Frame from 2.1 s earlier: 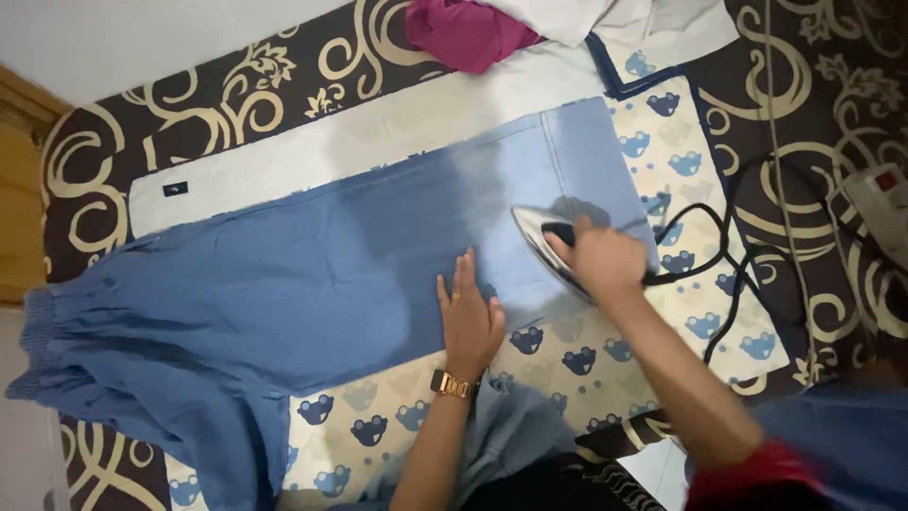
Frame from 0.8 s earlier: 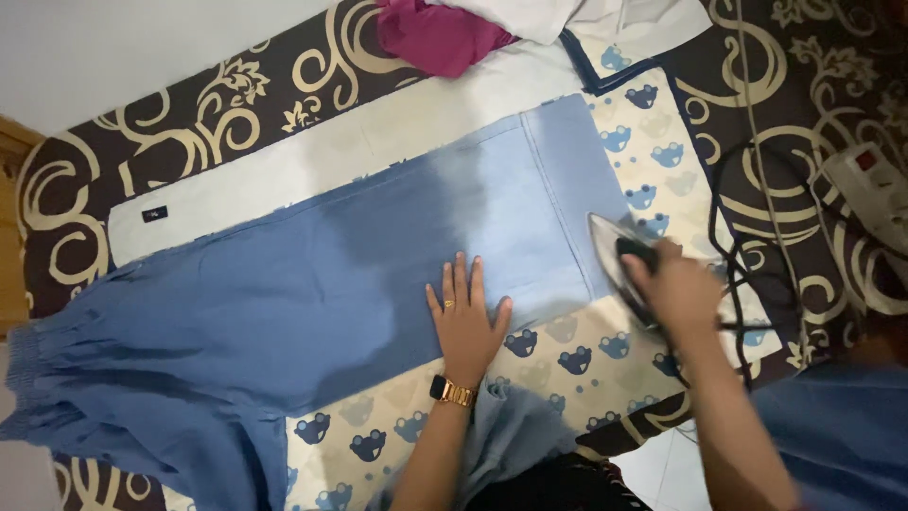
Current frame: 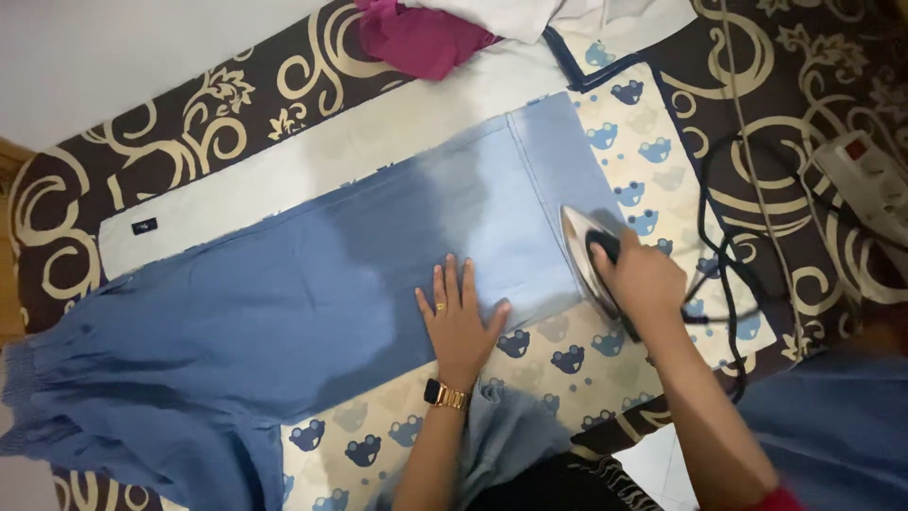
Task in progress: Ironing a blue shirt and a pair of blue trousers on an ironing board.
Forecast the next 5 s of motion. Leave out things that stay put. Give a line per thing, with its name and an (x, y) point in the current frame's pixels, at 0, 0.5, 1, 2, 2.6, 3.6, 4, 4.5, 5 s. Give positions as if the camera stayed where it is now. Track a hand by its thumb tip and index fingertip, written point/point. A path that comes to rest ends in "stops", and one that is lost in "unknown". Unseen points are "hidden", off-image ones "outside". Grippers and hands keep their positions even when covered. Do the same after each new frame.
clothes iron with black handle: (599, 261) (577, 192) (578, 211) (550, 253) (625, 279) (579, 239) (553, 209) (545, 194) (518, 152)
right hand: (593, 247)/(628, 249) (570, 178)/(605, 183) (570, 193)/(602, 192) (539, 245)/(569, 244) (616, 291)/(637, 259) (556, 254)/(584, 231) (533, 210)/(570, 202) (524, 209)/(557, 183) (487, 151)/(526, 143)

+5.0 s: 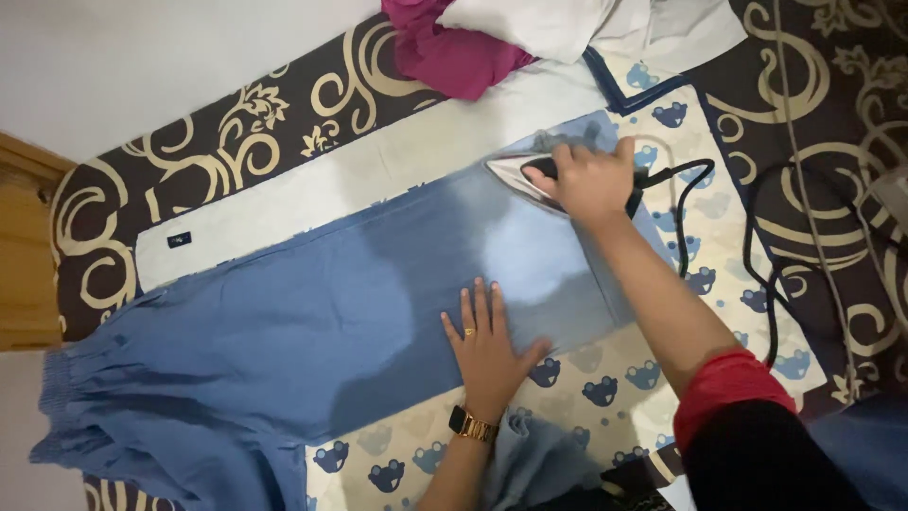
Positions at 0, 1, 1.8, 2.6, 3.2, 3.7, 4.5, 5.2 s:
clothes iron with black handle: (556, 180) (551, 171) (552, 207) (597, 201) (601, 207) (592, 176) (600, 201) (548, 220)
left hand: (549, 341)/(491, 286) (544, 339)/(494, 288) (543, 337)/(492, 286) (542, 336)/(492, 286) (542, 334)/(490, 283) (530, 331)/(492, 286) (495, 334)/(471, 286) (437, 332)/(405, 301)
right hand: (524, 179)/(565, 172) (518, 169)/(556, 157) (529, 199)/(567, 191) (593, 176)/(651, 136) (598, 185)/(658, 142) (584, 152)/(639, 107) (594, 183)/(643, 145) (522, 227)/(547, 203)

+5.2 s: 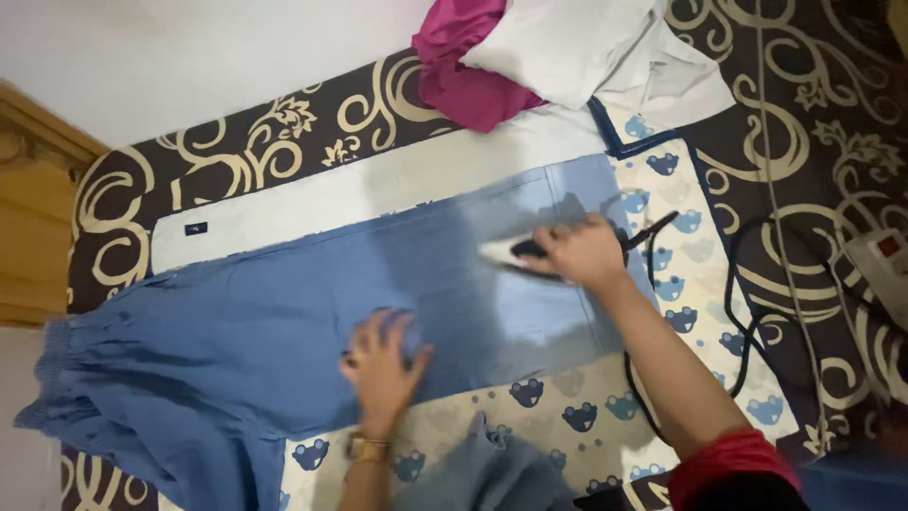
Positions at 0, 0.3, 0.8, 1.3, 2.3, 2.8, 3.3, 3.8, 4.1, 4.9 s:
clothes iron with black handle: (546, 255) (526, 228) (561, 282) (571, 305) (572, 282) (572, 254) (582, 311) (605, 331) (607, 341) (631, 373)
left hand: (432, 348)/(406, 315) (257, 339)/(221, 323) (445, 218)/(445, 201) (546, 192)/(541, 190) (554, 187)/(549, 179) (549, 183)/(545, 183) (551, 185)/(545, 183) (597, 195)/(585, 177) (596, 187)/(589, 175) (626, 181)/(602, 178)
right hand: (521, 259)/(547, 240) (502, 230)/(522, 214) (546, 304)/(555, 277) (558, 305)/(588, 301) (568, 270)/(601, 268) (564, 238)/(597, 236) (575, 301)/(606, 299) (595, 321)/(630, 324) (600, 334)/(638, 331) (628, 375)/(675, 352)

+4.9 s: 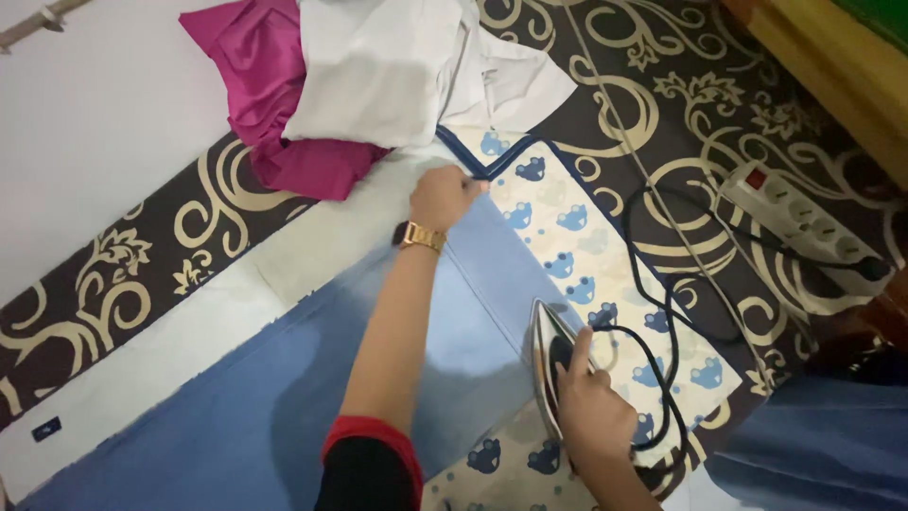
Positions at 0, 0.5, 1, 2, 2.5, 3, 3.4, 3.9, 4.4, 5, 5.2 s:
clothes iron with black handle: (560, 369) (571, 358) (553, 329) (529, 304) (518, 276) (507, 266) (492, 233) (518, 299) (555, 333) (556, 351) (553, 354)
left hand: (486, 186)/(465, 190) (482, 182)/(469, 183) (463, 180)/(456, 181) (459, 187)/(456, 186) (464, 181)/(455, 180) (460, 188)/(457, 178) (431, 198)/(435, 183) (450, 303)/(439, 267) (453, 400)/(418, 365) (452, 437)/(425, 402) (468, 456)/(455, 438)
right hand: (559, 372)/(589, 332) (581, 361)/(580, 323) (546, 321)/(578, 317) (520, 298)/(552, 300) (508, 273)/(539, 275) (497, 260)/(529, 263) (480, 224)/(509, 224) (503, 299)/(529, 284) (530, 340)/(566, 328) (529, 355)/(554, 342) (529, 362)/(552, 348)

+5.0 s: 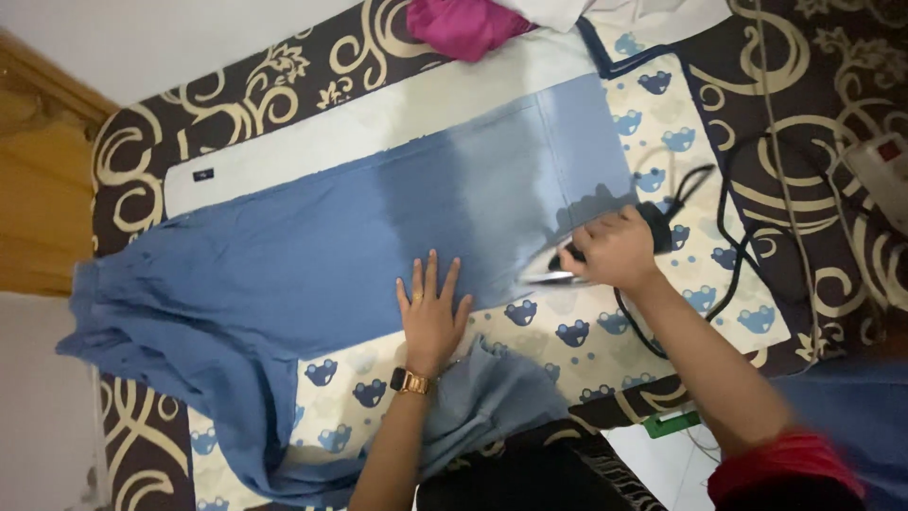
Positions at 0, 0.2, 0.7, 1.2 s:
left hand: (469, 298)/(456, 261) (477, 320)/(471, 302) (494, 317)/(493, 305) (456, 314)/(457, 314)

